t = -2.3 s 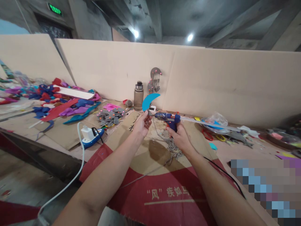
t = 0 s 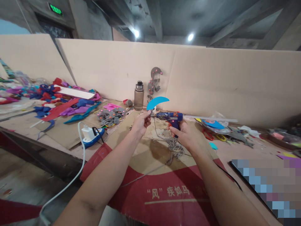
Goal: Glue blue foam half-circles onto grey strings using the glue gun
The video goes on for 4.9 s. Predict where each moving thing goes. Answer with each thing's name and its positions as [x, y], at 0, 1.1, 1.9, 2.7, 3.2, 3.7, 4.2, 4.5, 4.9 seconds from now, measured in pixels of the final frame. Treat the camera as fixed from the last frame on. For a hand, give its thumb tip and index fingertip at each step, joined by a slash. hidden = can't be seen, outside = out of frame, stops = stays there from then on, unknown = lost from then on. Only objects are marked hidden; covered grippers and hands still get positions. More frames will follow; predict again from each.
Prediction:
blue foam crescent: [157, 101] [154, 99] [139, 98] [143, 101] [143, 99] [160, 103] [165, 106] stops
left hand: [151, 111]/[150, 113] [150, 112]/[149, 113] [144, 108]/[144, 110] [144, 111]/[145, 112] [146, 108]/[145, 112] [155, 112]/[156, 113] [157, 114]/[157, 118] stops

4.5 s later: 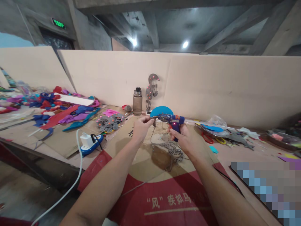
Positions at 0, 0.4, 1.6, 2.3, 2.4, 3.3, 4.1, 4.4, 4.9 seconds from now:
blue foam crescent: [162, 110] [162, 111] [160, 110] [158, 106] [162, 109] [167, 117] [169, 121] [170, 125] [171, 124]
blue hot glue gun: [174, 120] [172, 121] [174, 121] [171, 124] [165, 129] [175, 138] stops
grey string: [152, 134] [152, 135] [152, 134] [153, 131] [153, 134] [158, 136] [163, 142] stops
left hand: [154, 119]/[155, 123] [155, 120]/[155, 124] [153, 119]/[153, 122] [152, 117]/[152, 118] [156, 119]/[155, 121] [159, 123]/[160, 123] [162, 127]/[163, 128] [163, 130]/[164, 131] [164, 129]/[163, 132]
right hand: [170, 128]/[173, 126] [169, 129]/[171, 127] [170, 129]/[172, 126] [168, 131]/[169, 130] [165, 134]/[165, 134] [162, 126]/[163, 126] [165, 128]/[168, 130] stops

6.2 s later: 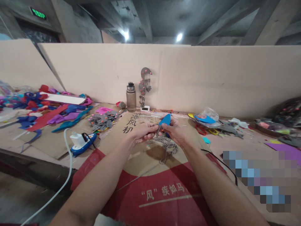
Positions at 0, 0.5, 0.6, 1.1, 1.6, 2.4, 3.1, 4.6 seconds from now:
blue foam crescent: [166, 121] [160, 117] [157, 118] [154, 116] [152, 118] [151, 114] [150, 112] [143, 108]
blue hot glue gun: [165, 131] [165, 131] [165, 131] [165, 131] [165, 131] [165, 131] [165, 131] [166, 118]
grey string: [160, 139] [159, 138] [159, 139] [158, 138] [158, 136] [158, 134] [157, 134] [148, 133]
right hand: [161, 124]/[161, 121] [160, 124]/[163, 124] [160, 124]/[163, 124] [161, 125]/[164, 129] [160, 125]/[161, 128] [160, 122]/[161, 123] [161, 122]/[162, 125] [169, 125]/[169, 122]

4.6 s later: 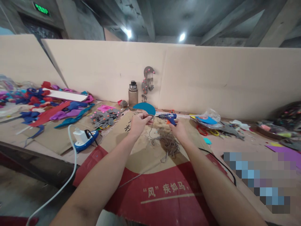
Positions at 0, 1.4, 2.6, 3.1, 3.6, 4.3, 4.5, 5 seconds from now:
blue foam crescent: [145, 107] [142, 106] [142, 105] [141, 105] [141, 105] [151, 110] stops
blue hot glue gun: [169, 117] [164, 115] [164, 114] [165, 114] [169, 118] [161, 125] stops
grey string: [150, 132] [149, 129] [149, 129] [149, 129] [150, 130] [151, 132] [158, 135] [159, 133]
left hand: [152, 116]/[152, 117] [149, 115]/[148, 117] [149, 115]/[148, 117] [148, 114]/[147, 116] [149, 114]/[148, 116] [154, 119]/[154, 119] [155, 118]/[155, 119] [158, 119]/[155, 120]
right hand: [171, 124]/[171, 122] [162, 123]/[162, 113] [163, 123]/[163, 112] [164, 122]/[164, 111] [165, 125]/[166, 124] [155, 121]/[158, 116] [158, 120]/[160, 120] [163, 117]/[162, 122]

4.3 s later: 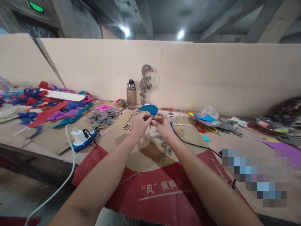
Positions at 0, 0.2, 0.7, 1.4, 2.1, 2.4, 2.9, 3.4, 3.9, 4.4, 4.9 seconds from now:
blue foam crescent: [150, 109] [148, 107] [149, 107] [150, 106] [158, 111] [164, 112] [165, 112] [151, 104] stops
grey string: [150, 131] [156, 133] [157, 131] [157, 130] [157, 134] [158, 134] [158, 131] [152, 127] stops
left hand: [152, 117]/[152, 118] [154, 117]/[153, 118] [156, 117]/[153, 118] [155, 117]/[155, 118] [158, 119]/[156, 121] [155, 118]/[154, 120] [156, 117]/[157, 118] [143, 111]/[142, 112] stops
right hand: [153, 120]/[157, 114] [156, 118]/[159, 118] [161, 116]/[160, 120] [160, 114]/[161, 118] [158, 118]/[156, 120] [158, 119]/[157, 119] [160, 118]/[160, 120] [160, 121]/[161, 121] [163, 122]/[166, 123] [161, 122]/[164, 123] [168, 125]/[171, 126]

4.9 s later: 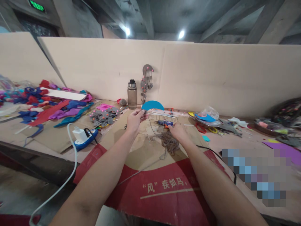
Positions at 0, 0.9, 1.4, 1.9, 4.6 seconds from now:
blue foam crescent: [152, 105] [152, 108] [151, 107] [151, 107] [159, 109]
blue hot glue gun: [166, 124] [177, 111] [172, 108] [164, 113] [167, 123]
left hand: [145, 110]/[145, 112] [145, 112]/[145, 113] [144, 112]/[144, 113] [146, 112]/[146, 114] [152, 113]/[151, 114]
right hand: [169, 125]/[171, 126] [172, 121]/[174, 118] [168, 117]/[169, 115] [161, 121]/[160, 119] [168, 123]/[172, 127]

